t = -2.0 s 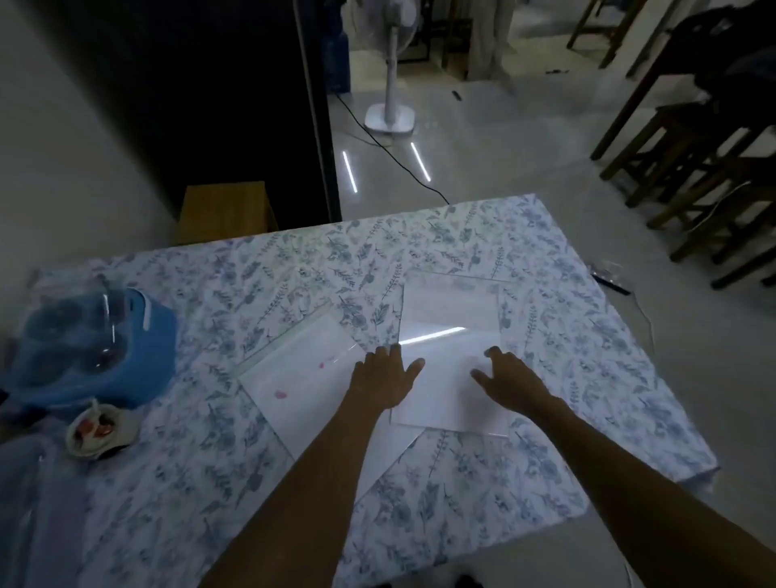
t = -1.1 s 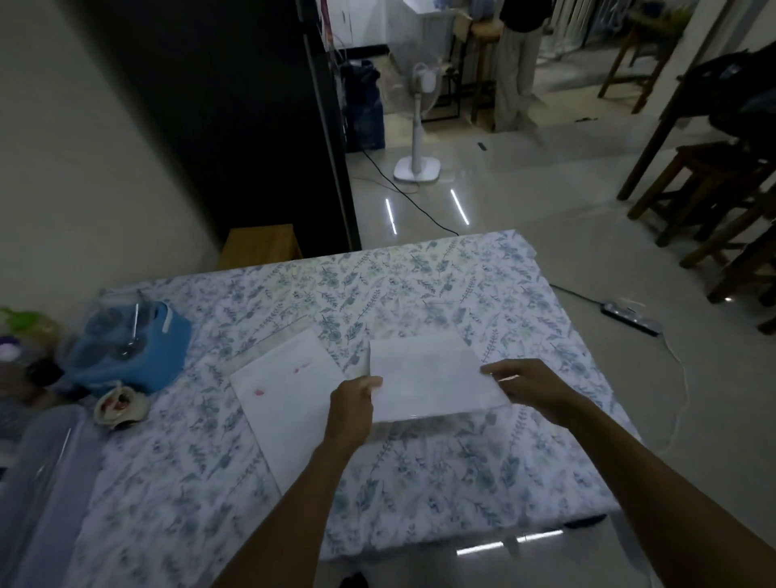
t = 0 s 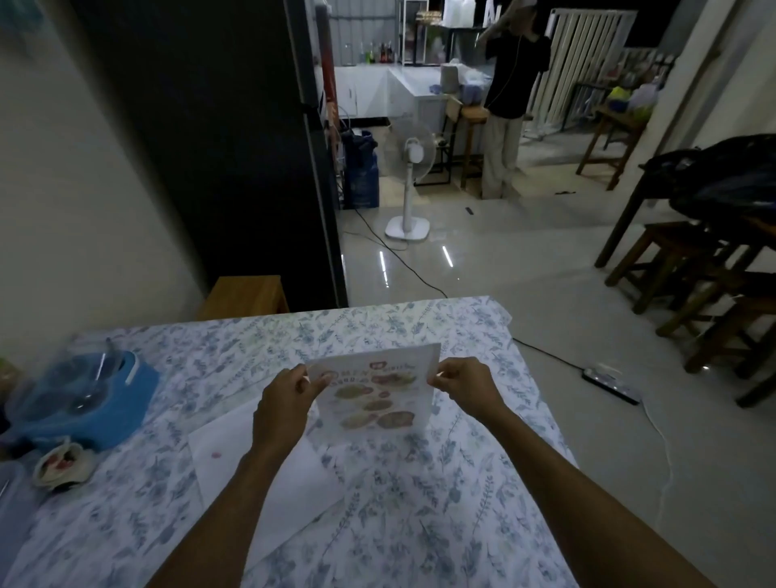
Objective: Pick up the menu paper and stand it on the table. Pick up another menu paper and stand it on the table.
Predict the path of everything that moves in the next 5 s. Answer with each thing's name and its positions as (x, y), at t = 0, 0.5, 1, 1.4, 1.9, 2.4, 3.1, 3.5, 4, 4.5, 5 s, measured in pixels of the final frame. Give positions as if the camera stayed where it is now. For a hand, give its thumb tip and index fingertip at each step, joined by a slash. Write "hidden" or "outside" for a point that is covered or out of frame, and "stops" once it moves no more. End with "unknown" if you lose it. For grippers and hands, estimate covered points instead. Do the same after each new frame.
Thai food menu in clear stand: (375, 396) (371, 371) (369, 372) stops
Chinese food menu in clear stand: (264, 475) (264, 475) (264, 475) (264, 475) (264, 475) (264, 475) (238, 466) (211, 458) (213, 432) stops
left hand: (329, 371)/(312, 393) (331, 349)/(305, 364) (330, 357)/(303, 365) (333, 375)/(314, 373) (320, 446)/(302, 432) (245, 521)/(223, 507) (160, 523)/(147, 514) (79, 459)/(92, 454) (129, 399)/(131, 400) (136, 409)/(139, 404) (172, 456)/(154, 460)
right hand: (432, 379)/(433, 379) (418, 361)/(424, 359) (416, 366)/(421, 362) (414, 375)/(434, 364) (370, 452)/(394, 440) (288, 503)/(314, 487) (259, 500)/(278, 483) (223, 457)/(236, 437) (236, 368)/(249, 367) (238, 374)/(258, 358) (273, 386)/(294, 372)

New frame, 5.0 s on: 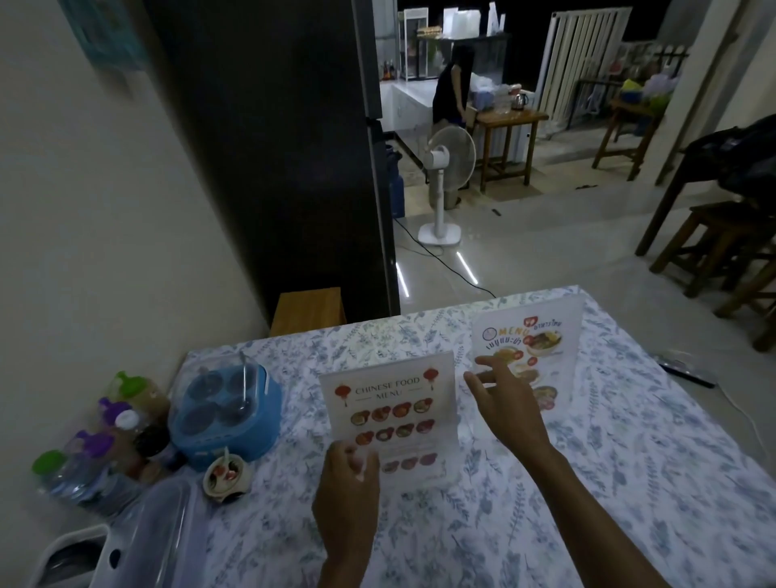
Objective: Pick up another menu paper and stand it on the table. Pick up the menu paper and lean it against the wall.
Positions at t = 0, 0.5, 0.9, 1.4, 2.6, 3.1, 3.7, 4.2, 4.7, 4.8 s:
Thai food menu in clear stand: (529, 363) (529, 363) (529, 363) (512, 364) (577, 240) (545, 261) stops
left hand: (373, 449)/(359, 454) (527, 450)/(494, 422) (541, 407)/(473, 394) (516, 391)/(461, 391) (552, 262)/(541, 261) (530, 282)/(518, 281) (536, 293)/(513, 283) (557, 306)/(526, 290) (497, 451)/(464, 416) (472, 466)/(439, 432)
right hand: (468, 372)/(477, 358) (557, 393)/(564, 382) (570, 390)/(593, 368) (548, 390)/(553, 372) (601, 255)/(601, 248) (575, 277)/(578, 276) (593, 285)/(599, 272) (606, 304)/(614, 284) (521, 440)/(522, 406) (508, 457)/(508, 422)

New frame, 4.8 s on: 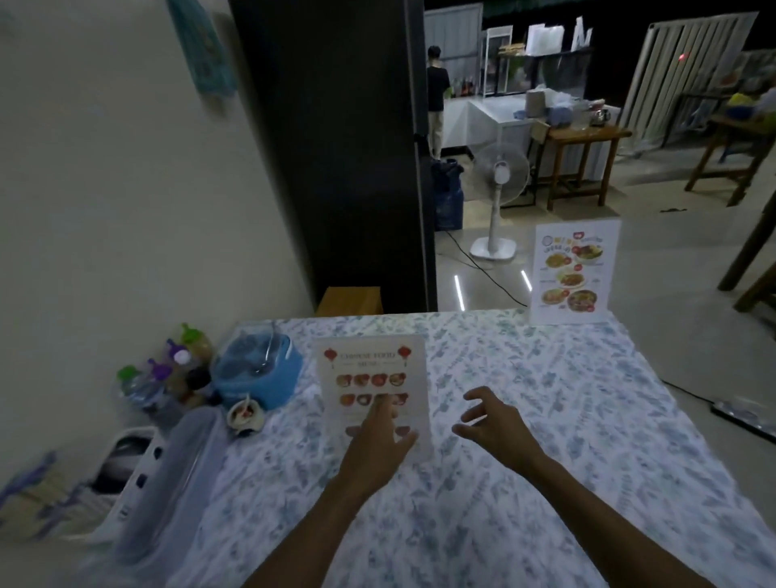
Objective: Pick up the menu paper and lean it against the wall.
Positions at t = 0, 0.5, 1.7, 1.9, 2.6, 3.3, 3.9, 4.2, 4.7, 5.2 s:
Chinese food menu in clear stand: (373, 395) (373, 395) (400, 307) (374, 277) (256, 290) (249, 286) (246, 284) (245, 286) (243, 289) (240, 283)
left hand: (418, 426)/(399, 396) (344, 432)/(322, 420) (372, 321)/(365, 316) (341, 292)/(337, 285) (232, 307)/(229, 312) (241, 306)/(235, 312) (241, 305)/(234, 313) (243, 307)/(237, 316) (247, 308)/(242, 316) (247, 298)/(242, 305)
right hand: (453, 427)/(464, 401) (434, 427)/(444, 404) (420, 344)/(424, 350) (385, 316)/(389, 322) (281, 308)/(282, 307) (275, 314)/(278, 311) (276, 319)/(279, 313) (278, 318)/(278, 315) (279, 322)/(278, 319) (280, 323)/(287, 314)

